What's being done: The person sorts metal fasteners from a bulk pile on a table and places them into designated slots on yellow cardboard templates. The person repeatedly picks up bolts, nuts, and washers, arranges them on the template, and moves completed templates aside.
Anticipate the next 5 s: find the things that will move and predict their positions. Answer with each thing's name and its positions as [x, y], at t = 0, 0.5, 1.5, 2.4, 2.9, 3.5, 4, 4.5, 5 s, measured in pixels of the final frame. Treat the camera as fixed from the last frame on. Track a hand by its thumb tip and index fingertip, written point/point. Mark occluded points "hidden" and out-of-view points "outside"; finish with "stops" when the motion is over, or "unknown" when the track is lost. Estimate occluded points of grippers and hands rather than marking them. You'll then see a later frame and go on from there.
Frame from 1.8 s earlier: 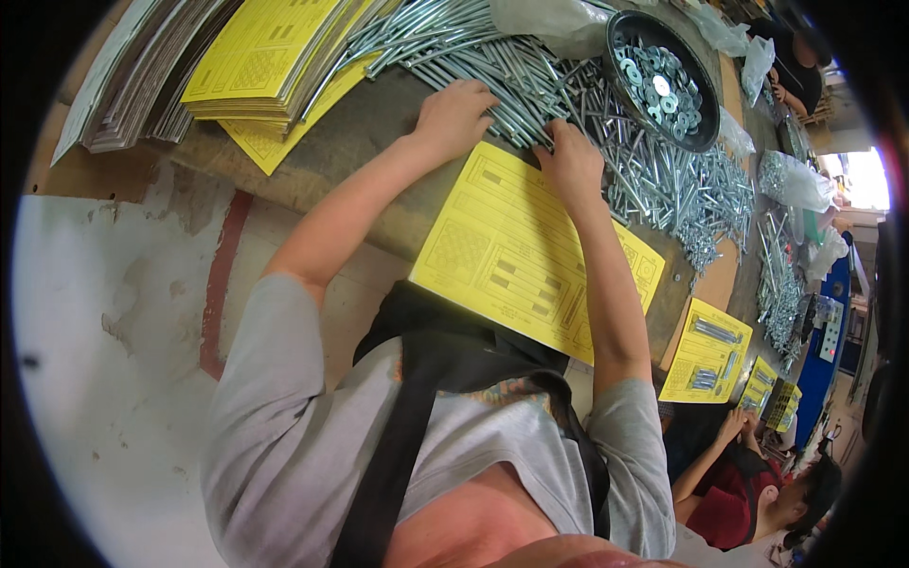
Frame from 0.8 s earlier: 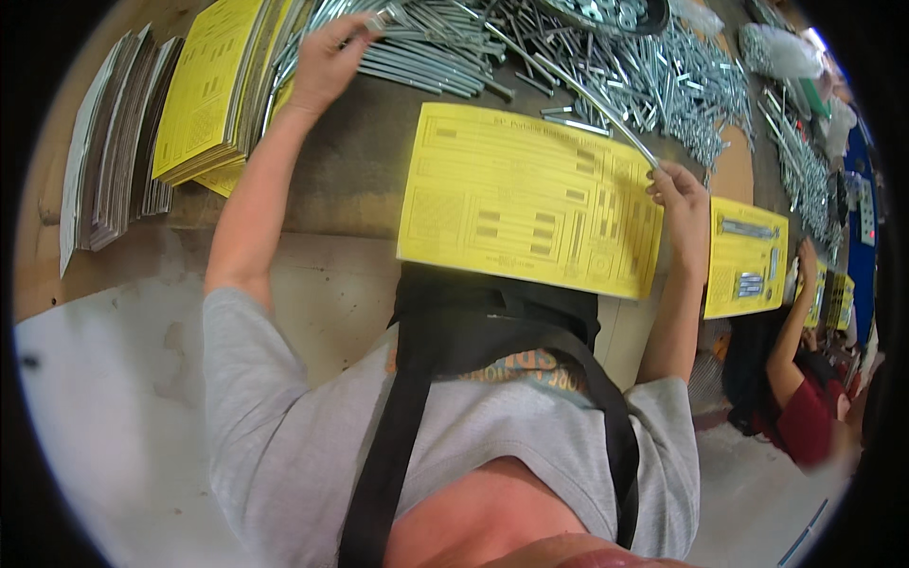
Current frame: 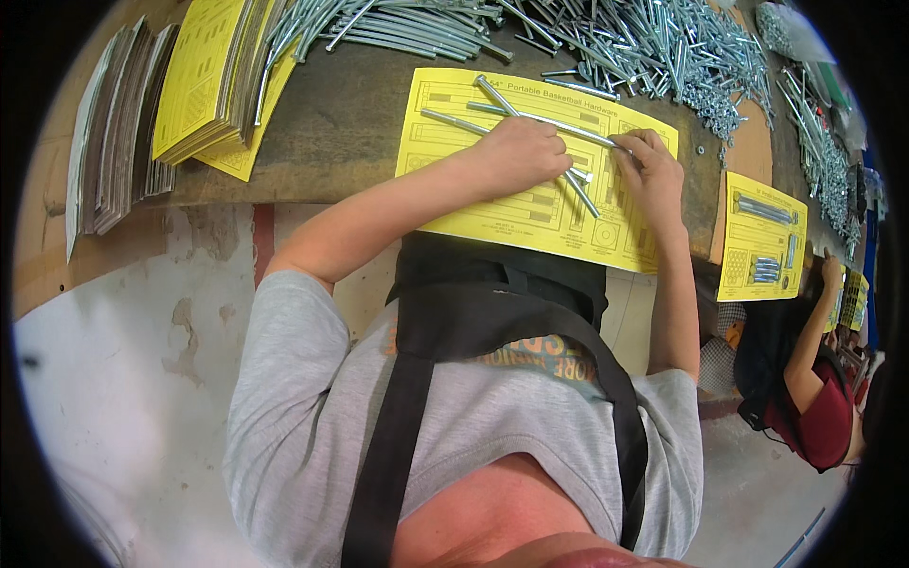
bunch of long steel bolts: [533, 135] [533, 124] [526, 121] [529, 120] [538, 123] [528, 124] [530, 120] [515, 115] [516, 112]
left hand: [548, 167]/[554, 163] [569, 138]/[570, 137] [480, 126]/[481, 123] [473, 120]/[499, 132] [512, 109]/[509, 90] [351, 203]/[355, 213] [455, 129]/[456, 84] [449, 118]/[449, 91] [436, 114]/[442, 90]
right hand: [618, 152]/[619, 142] [599, 161]/[600, 149] [638, 151]/[640, 145] [650, 317]/[648, 318] [637, 152]/[641, 147] [653, 158]/[651, 151] [612, 165]/[627, 142] [598, 145]/[604, 124] [601, 141]/[604, 123]

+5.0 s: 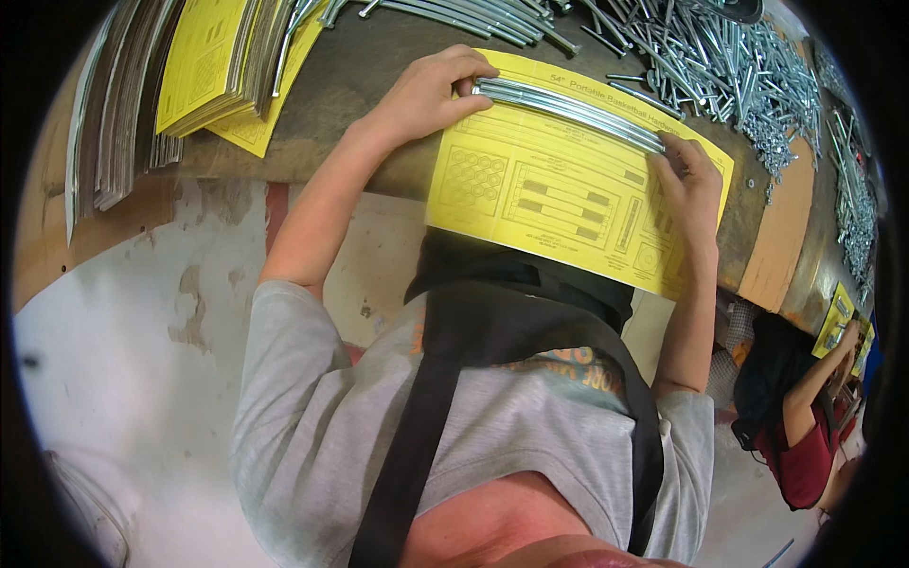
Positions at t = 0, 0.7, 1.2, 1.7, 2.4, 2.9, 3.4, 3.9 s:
bunch of medium steel bolts: hidden hidden hidden [738, 93] [718, 103] [607, 219] [589, 206] [589, 208]
left hand: [483, 102]/[493, 76] [591, 75]/[585, 63] [702, 83]/[704, 71] [700, 56]/[703, 58] [704, 97]/[720, 93] [564, 192]/[575, 183] [559, 175]/[558, 164] [546, 179]/[548, 152]
right hand: [655, 157]/[660, 137] [687, 109]/[692, 97] [718, 103]/[731, 114] [737, 108]/[736, 113] [719, 83]/[732, 86] [682, 170]/[684, 159] [627, 186]/[632, 180] [622, 211]/[631, 197]

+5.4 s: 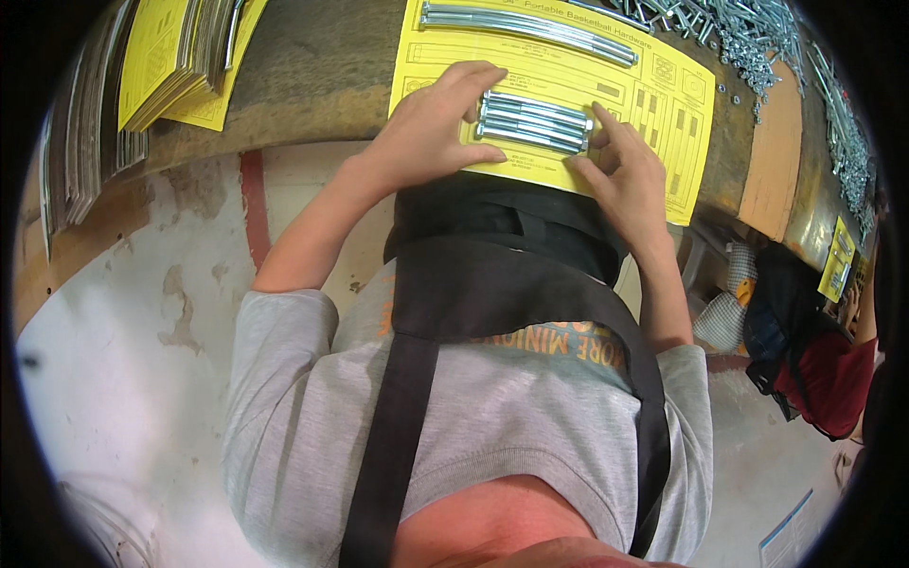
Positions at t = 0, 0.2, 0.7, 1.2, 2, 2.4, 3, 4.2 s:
single short steel bolt: hidden hidden hidden [628, 25] [626, 127] [608, 146] [605, 144] [602, 140]
left hand: [496, 147]/[502, 86] [499, 148]/[508, 96] [498, 143]/[509, 87] [602, 15]/[602, 10] [612, 99]/[613, 90] [603, 129]/[611, 121] [593, 128]/[595, 120] [699, 72]/[691, 64]
right hand: [575, 158]/[589, 115] [576, 160]/[587, 117] [619, 152]/[623, 113] [680, 52]/[678, 44] [625, 133]/[627, 125] [603, 171]/[610, 166] [600, 173]/[604, 174] [741, 114]/[742, 111]

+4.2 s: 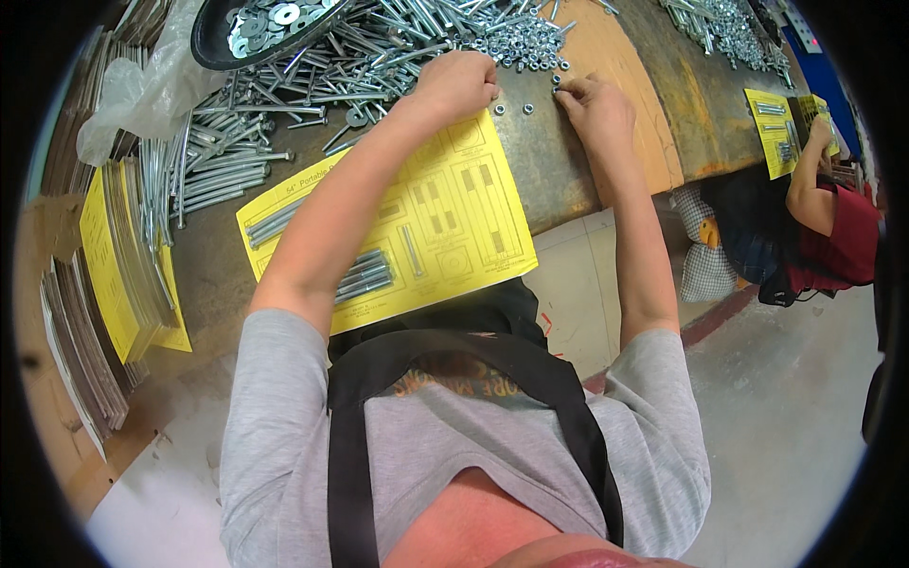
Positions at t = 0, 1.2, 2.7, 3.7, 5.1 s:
bunch of short steel bolts: hidden hidden hidden [488, 10] [448, 201]
left hand: [493, 93]/[487, 89] [435, 167]/[431, 154] [480, 21]/[466, 14] [477, 26]/[472, 17] [450, 229]/[441, 148]
right hand: [561, 93]/[562, 88] [448, 137]/[438, 126] [528, 27]/[520, 18] [514, 5]/outside [463, 171]/[458, 155]

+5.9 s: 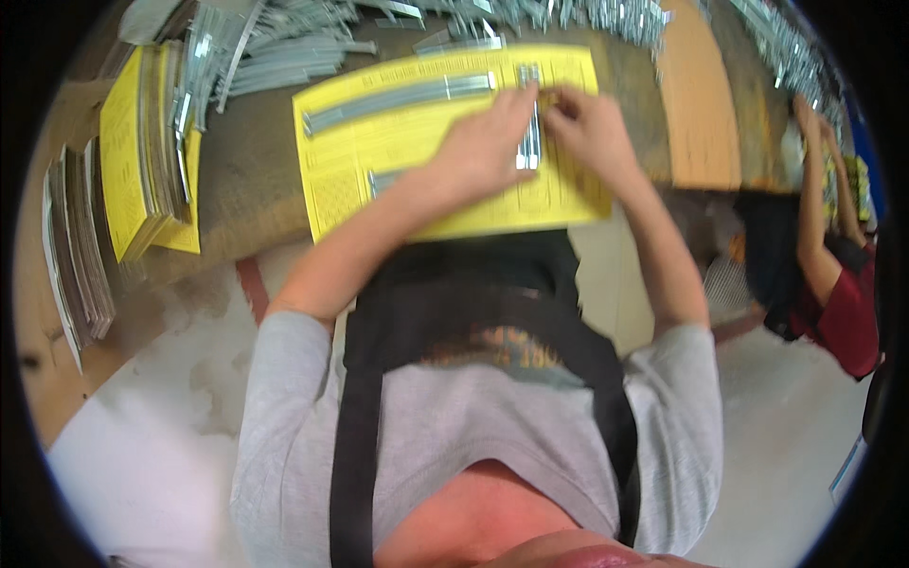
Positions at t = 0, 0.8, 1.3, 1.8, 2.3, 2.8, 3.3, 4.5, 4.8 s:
yellow cardboard template: [452, 142] [452, 142] [452, 142] [452, 142] [452, 142] [469, 143] [478, 139] [494, 136] [516, 131]
bunch of short steel bolts: [530, 139] [550, 127] stops
left hand: [530, 175]/[531, 90] [464, 144]/[468, 104] outside outside [520, 206]/[526, 196] [321, 155]/[317, 143] [327, 165]/[326, 165] [342, 165]/[364, 159] [364, 160]/[390, 157]
right hand: [545, 111]/[542, 95] outside outside unknown

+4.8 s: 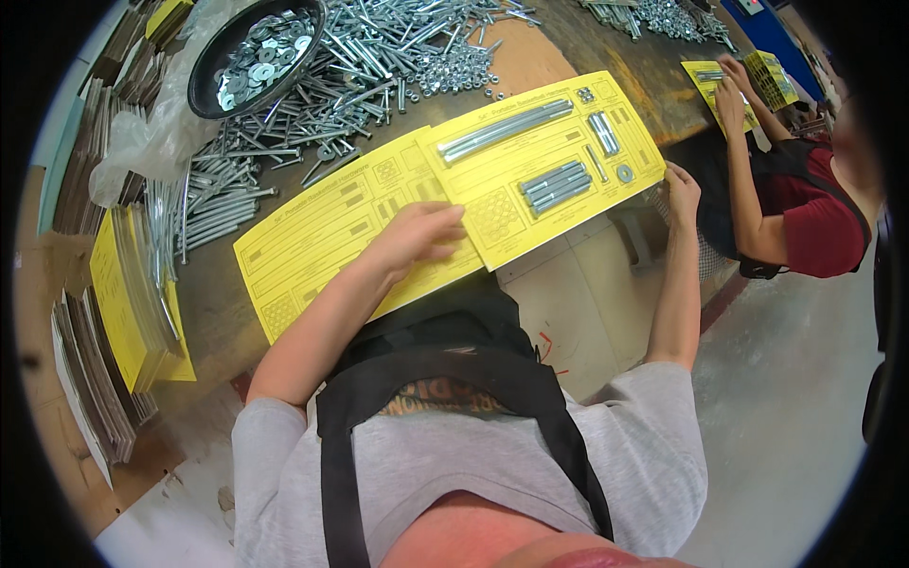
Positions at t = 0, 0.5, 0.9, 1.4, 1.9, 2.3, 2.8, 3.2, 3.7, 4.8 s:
yellow cardboard template: [547, 163] [533, 159] [467, 203] stops
bunch of long steel bolts: hidden hidden hidden hidden [173, 298] [164, 304] [242, 333] [239, 313] [232, 321] [237, 312]
left hand: [461, 207]/[459, 213] [461, 214]/[467, 216] [302, 292]/[322, 292] [157, 319]/[156, 311] [160, 321]/[158, 313] [146, 309]/[144, 299] [216, 348]/[222, 336] [208, 321]/[208, 308] [208, 347]/[199, 330] [205, 348]/[196, 332]
right hand: [665, 167]/[660, 161] [643, 172]/[650, 165] [306, 210]/[304, 202] [193, 289]/[194, 285] [199, 269]/[197, 266] [290, 263]/[291, 258] [289, 268]/[287, 261] [293, 278]/[289, 270] [281, 300]/[278, 273] [289, 286]/[281, 269]

